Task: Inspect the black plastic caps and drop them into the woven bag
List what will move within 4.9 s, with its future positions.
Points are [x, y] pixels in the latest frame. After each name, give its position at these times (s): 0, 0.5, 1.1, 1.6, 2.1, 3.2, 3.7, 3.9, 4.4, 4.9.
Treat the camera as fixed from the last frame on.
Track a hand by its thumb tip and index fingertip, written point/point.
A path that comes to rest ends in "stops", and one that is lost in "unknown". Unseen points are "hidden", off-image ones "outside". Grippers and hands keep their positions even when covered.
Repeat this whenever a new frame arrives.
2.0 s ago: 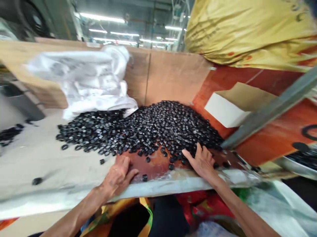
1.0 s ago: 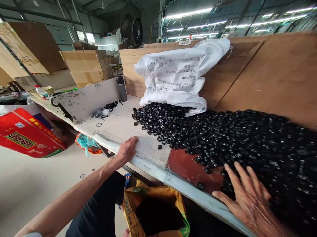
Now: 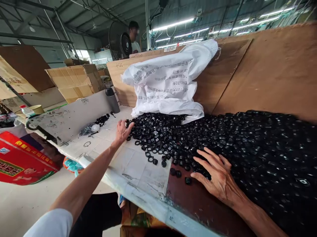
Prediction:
black plastic cap: [188, 180] [188, 180] [188, 180] [188, 180] [188, 180] [188, 180] [165, 181] [168, 183] [164, 180] [164, 183]
left hand: [133, 124]/[129, 121] [141, 125]/[140, 126] [150, 137]/[147, 138] [160, 190]/[152, 154] [172, 192]/[160, 154] [158, 177]/[163, 173] [160, 183]/[161, 174] [162, 184]/[165, 178] [161, 184]/[163, 182] [164, 189]/[166, 182]
right hand: [192, 172]/[193, 160] [191, 171]/[192, 159] [194, 178]/[194, 164] [190, 207]/[186, 195] [194, 171]/[189, 165] [179, 186]/[173, 180] [178, 185]/[170, 178] [177, 185]/[171, 178] [173, 188]/[172, 179] [174, 186]/[174, 179]

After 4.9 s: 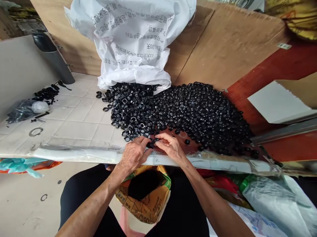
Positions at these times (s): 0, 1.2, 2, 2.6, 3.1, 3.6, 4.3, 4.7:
black plastic cap: [151, 144] [148, 146] [147, 144] [145, 143] [146, 145] [144, 142] [146, 143] [148, 145]
left hand: [149, 148]/[150, 143] [147, 148]/[146, 147] [147, 149]/[148, 143] [148, 147]/[146, 143] [147, 148]/[145, 143] [146, 147]/[145, 144] [146, 146]/[147, 142] [149, 150]/[149, 146]
right hand: [156, 143]/[155, 139] [152, 151]/[152, 146] [150, 147]/[149, 144] [149, 145]/[147, 142] [148, 143]/[144, 141] [148, 143]/[146, 146] [149, 144]/[148, 142] [150, 143]/[150, 147]

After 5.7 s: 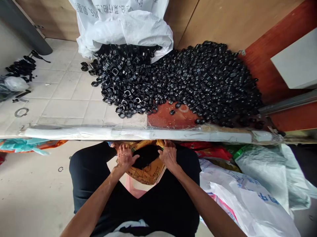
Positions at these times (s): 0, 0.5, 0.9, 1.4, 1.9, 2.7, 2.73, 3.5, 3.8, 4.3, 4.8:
black plastic cap: hidden hidden hidden hidden [157, 114] [152, 112] [152, 112] stops
right hand: [160, 150]/[162, 143] [171, 146]/[173, 146] [158, 147]/[156, 144] [176, 120]/[176, 111] [159, 117]/[157, 113] [155, 115]/[153, 110] [155, 115]/[153, 111] [156, 112]/[156, 120] [154, 114]/[152, 114] [152, 114]/[151, 113] [153, 110]/[153, 114]

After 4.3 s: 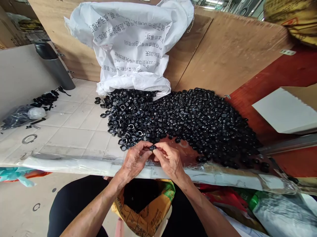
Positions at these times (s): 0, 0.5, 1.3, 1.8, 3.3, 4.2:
black plastic cap: [153, 147] [153, 149] [151, 148] [152, 149] [156, 160] hidden
left hand: [152, 151]/[153, 147] [150, 152]/[153, 147] [153, 151]/[151, 146] [151, 152]/[153, 148] [150, 163]/[159, 158] [153, 150]/[154, 142]
right hand: [155, 150]/[154, 149] [156, 147]/[155, 150] [156, 149]/[151, 148] [156, 147]/[154, 143] [156, 155]/[158, 167] [162, 148]/[159, 143]

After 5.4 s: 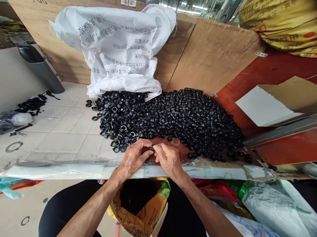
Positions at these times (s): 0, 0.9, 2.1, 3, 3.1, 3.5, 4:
black plastic cap: [152, 148] [151, 146] [154, 157] stops
black plastic cap: hidden hidden hidden [155, 142] [155, 142] [148, 145] [149, 144]
left hand: [151, 150]/[153, 147] [151, 149]/[152, 147] [141, 146]/[142, 138] [144, 145]/[143, 139] [144, 147]/[143, 140] [145, 148]/[146, 142] [147, 147]/[150, 143]
right hand: [156, 146]/[154, 152] [155, 149]/[155, 150] [155, 147]/[150, 144] [155, 144]/[155, 142] [155, 144]/[154, 140] [152, 147]/[150, 143] [152, 145]/[150, 143]

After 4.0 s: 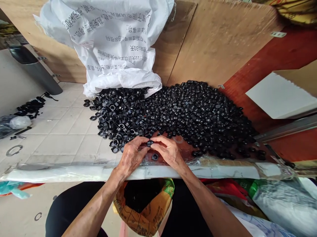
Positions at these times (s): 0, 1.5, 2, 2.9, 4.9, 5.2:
black plastic cap: [149, 143] [149, 144] [148, 143] [149, 143] [143, 159] [149, 180]
left hand: [147, 147]/[150, 142] [148, 146]/[150, 142] [147, 146]/[149, 141] [147, 146]/[150, 141] [143, 162]/[147, 156] [148, 183]/[155, 178]
right hand: [152, 145]/[150, 142] [154, 142]/[155, 149] [153, 144]/[152, 147] [153, 145]/[151, 143] [166, 179]/[163, 163] [159, 157]/[156, 155]

